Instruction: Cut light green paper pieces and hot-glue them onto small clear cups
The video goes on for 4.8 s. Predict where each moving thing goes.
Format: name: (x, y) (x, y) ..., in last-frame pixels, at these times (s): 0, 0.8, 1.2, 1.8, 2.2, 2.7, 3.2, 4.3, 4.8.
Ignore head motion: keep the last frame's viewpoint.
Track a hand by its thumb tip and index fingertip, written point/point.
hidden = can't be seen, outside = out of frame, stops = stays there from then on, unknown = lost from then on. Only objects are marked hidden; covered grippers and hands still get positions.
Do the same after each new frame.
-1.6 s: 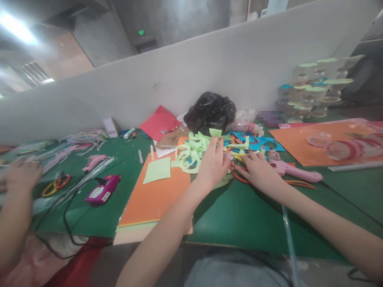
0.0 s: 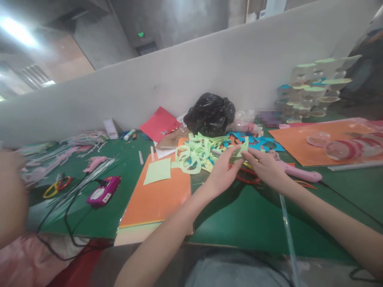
round light green paper piece: (241, 150) (233, 151) (233, 152) (231, 153) (231, 154) (233, 155) (235, 154) (239, 155) (229, 153)
left hand: (243, 159)/(243, 148) (227, 150)/(230, 148) (227, 151)/(228, 150) (227, 152)/(228, 151) (226, 153)/(227, 152) (228, 155)/(230, 154) (230, 158)/(237, 155) (234, 152)/(237, 156) (220, 153)/(222, 141)
right hand: (240, 151)/(249, 163) (236, 161)/(236, 166) (236, 161)/(238, 166) (236, 161)/(237, 167) (235, 163)/(234, 166) stops

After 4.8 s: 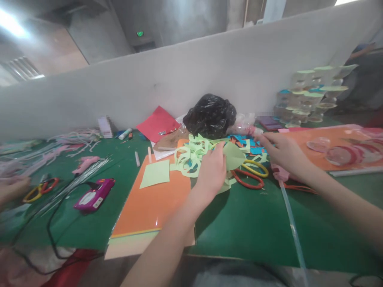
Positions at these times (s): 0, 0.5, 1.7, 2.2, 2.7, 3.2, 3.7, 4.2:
round light green paper piece: (232, 156) (232, 161) (250, 175) (252, 178) (254, 176) (231, 159) (217, 155) (221, 153)
small clear cup: hidden hidden hidden hidden hidden (256, 156) (234, 191) (243, 195)
left hand: (223, 156)/(225, 143) (221, 158)/(225, 149) (238, 176)/(245, 166) (240, 180)/(246, 169) (241, 174)/(248, 165) (221, 156)/(225, 146) (208, 153)/(209, 145) (213, 151)/(214, 142)

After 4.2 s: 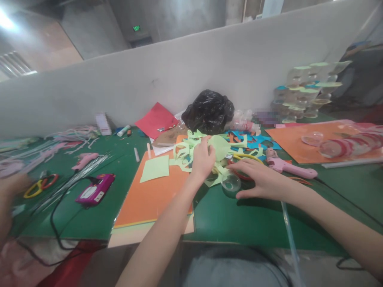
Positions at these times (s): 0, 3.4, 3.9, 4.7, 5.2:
round light green paper piece: (219, 148) (212, 176) stops
pink hot glue gun: (281, 166) (311, 160) (299, 171) (280, 187) (281, 187)
left hand: (211, 146)/(212, 138) (227, 200)/(237, 194) (234, 198)/(235, 190) (235, 197)/(236, 191) (228, 199)/(235, 191)
right hand: (235, 198)/(227, 171) (294, 165)/(320, 182) unknown

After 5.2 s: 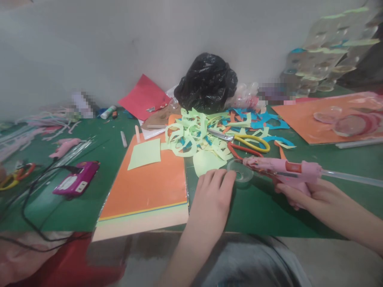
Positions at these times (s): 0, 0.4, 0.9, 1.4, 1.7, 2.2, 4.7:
pink hot glue gun: (290, 171) (290, 172) (292, 172) (291, 173) (302, 174) (313, 176) (323, 195)
right hand: (274, 185)/(291, 204) (274, 185)/(292, 206) (275, 185)/(293, 206) (275, 186)/(293, 206) (283, 187)/(296, 209) (291, 190)/(307, 214) (303, 209)/(295, 213)

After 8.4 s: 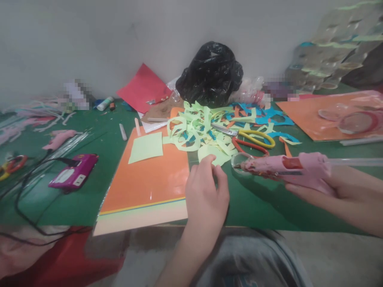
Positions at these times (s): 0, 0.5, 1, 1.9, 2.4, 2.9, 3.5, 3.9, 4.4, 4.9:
round light green paper piece: (214, 155) (214, 155) (214, 155) (251, 144) (244, 161) (240, 162) stops
left hand: (215, 168)/(215, 160) (212, 168)/(212, 159) (198, 152)/(193, 152) (232, 135)/(232, 147) (229, 153)/(217, 165) (226, 154)/(212, 164) (226, 155)/(215, 165) stops

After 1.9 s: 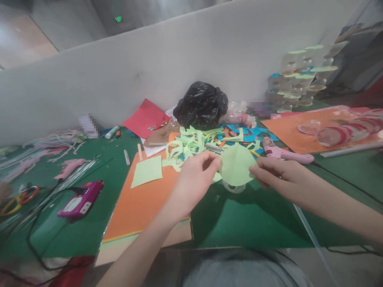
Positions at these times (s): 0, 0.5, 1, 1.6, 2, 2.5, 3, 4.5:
round light green paper piece: (236, 165) (235, 180) (233, 180) (229, 180) (231, 181) (229, 183) (230, 181) (229, 179)
left hand: (218, 159)/(220, 169) (219, 173)/(210, 185) (218, 174)/(207, 184) (218, 175)/(209, 185) (219, 175)/(210, 185) (218, 175)/(208, 185) (219, 176)/(209, 186) (212, 167)/(211, 178)
right hand: (248, 168)/(264, 184) (245, 178)/(264, 191) (244, 177)/(263, 189) (239, 204)/(232, 182) (243, 204)/(240, 192) (229, 202)/(224, 176) (230, 210)/(227, 178) (230, 203)/(223, 172)

